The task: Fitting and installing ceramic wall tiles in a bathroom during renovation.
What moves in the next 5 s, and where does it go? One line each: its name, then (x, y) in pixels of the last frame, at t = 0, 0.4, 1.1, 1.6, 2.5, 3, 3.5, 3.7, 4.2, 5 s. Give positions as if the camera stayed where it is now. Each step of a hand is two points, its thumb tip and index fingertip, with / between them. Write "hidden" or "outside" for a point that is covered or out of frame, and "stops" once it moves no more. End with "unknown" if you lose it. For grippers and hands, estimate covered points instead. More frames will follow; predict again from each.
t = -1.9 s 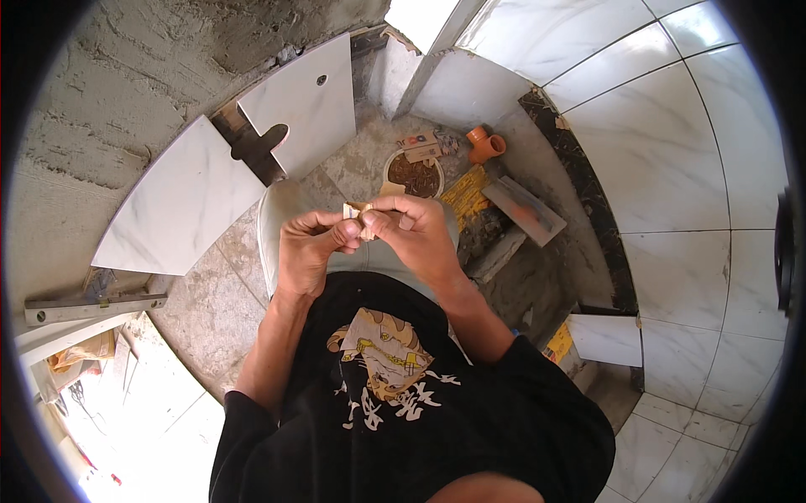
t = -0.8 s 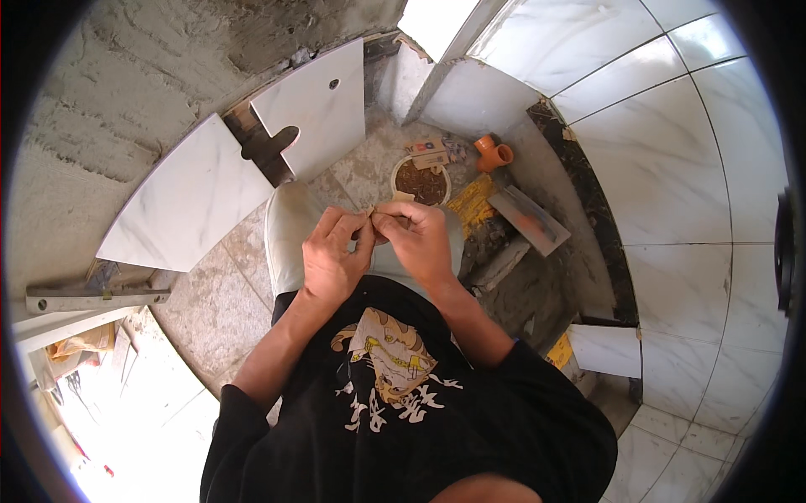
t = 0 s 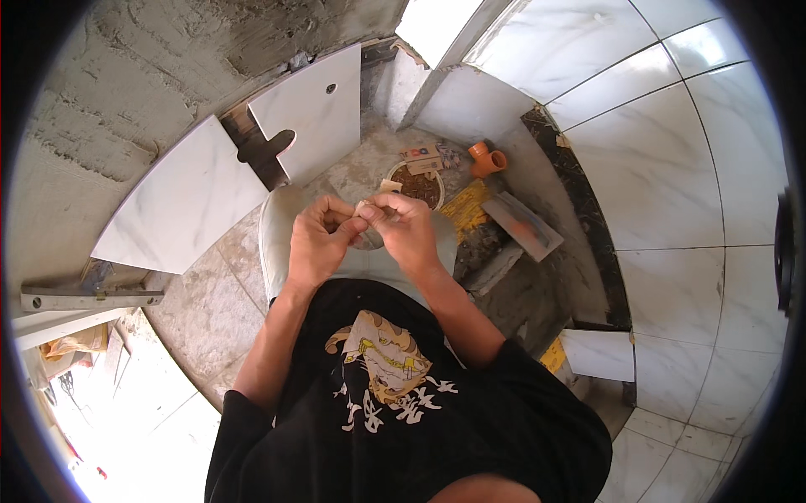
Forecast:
small folded cardboard piece: (356, 216) (346, 219) (329, 223) (318, 226) (326, 229) (324, 227) (325, 226) (325, 227) (341, 232) (341, 227)
small folded cardboard piece: (365, 207) (389, 204) (368, 205) (365, 215) (382, 209) (367, 212) (375, 212) (367, 212) (374, 212) (379, 216)
left hand: (363, 219)/(353, 216) (338, 209)/(341, 200) (363, 210)/(360, 212) (355, 215)/(356, 216) (368, 226)/(366, 223) (366, 220)/(357, 225) (366, 217)/(363, 223) (364, 218)/(364, 222) (364, 215)/(363, 212) (368, 221)/(357, 224)
right hand: (365, 209)/(362, 205) (387, 213)/(374, 189) (361, 226)/(370, 199) (373, 231)/(374, 205) (376, 219)/(373, 206) (376, 224)/(368, 208) (379, 223)/(375, 207) (369, 226)/(370, 212) (377, 224)/(381, 209) (385, 220)/(384, 215)

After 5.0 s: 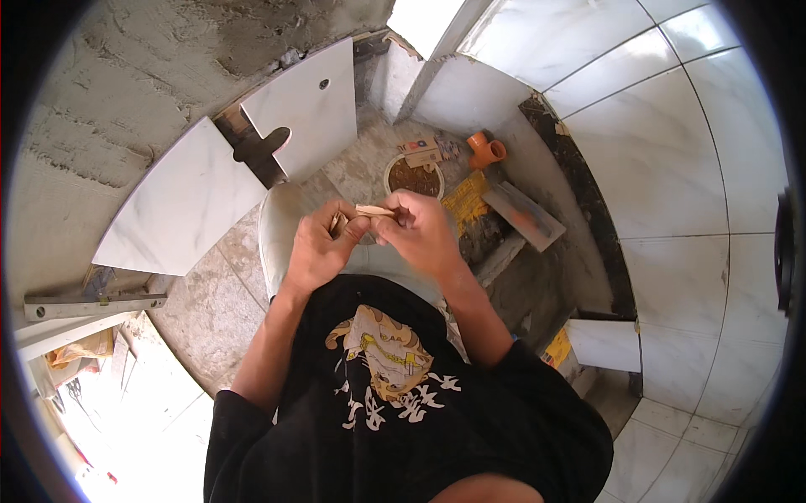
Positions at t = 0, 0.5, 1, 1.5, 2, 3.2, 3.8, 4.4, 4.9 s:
small folded cardboard piece: (336, 224) (343, 229) (344, 232) (344, 236) hidden hidden (333, 191) (397, 186) (401, 178)
small folded cardboard piece: (374, 211) (375, 211) (373, 233) hidden hidden outside (412, 197) (415, 200) (425, 197)
left hand: (363, 216)/(352, 220) (365, 222)/(355, 230) (364, 228)/(373, 239) (373, 230)/(363, 235) (385, 260)/(378, 262) (295, 207)/(304, 222) (328, 195)/(328, 202) (395, 188)/(388, 188) (335, 217)/(339, 193)
right hand: (380, 215)/(380, 210) (382, 214)/(380, 213) (390, 224)/(382, 217) (385, 233)/(377, 227) (389, 255)/(388, 255) outside (419, 194)/(420, 197) (416, 198)/(420, 195) (448, 264)/(453, 268)

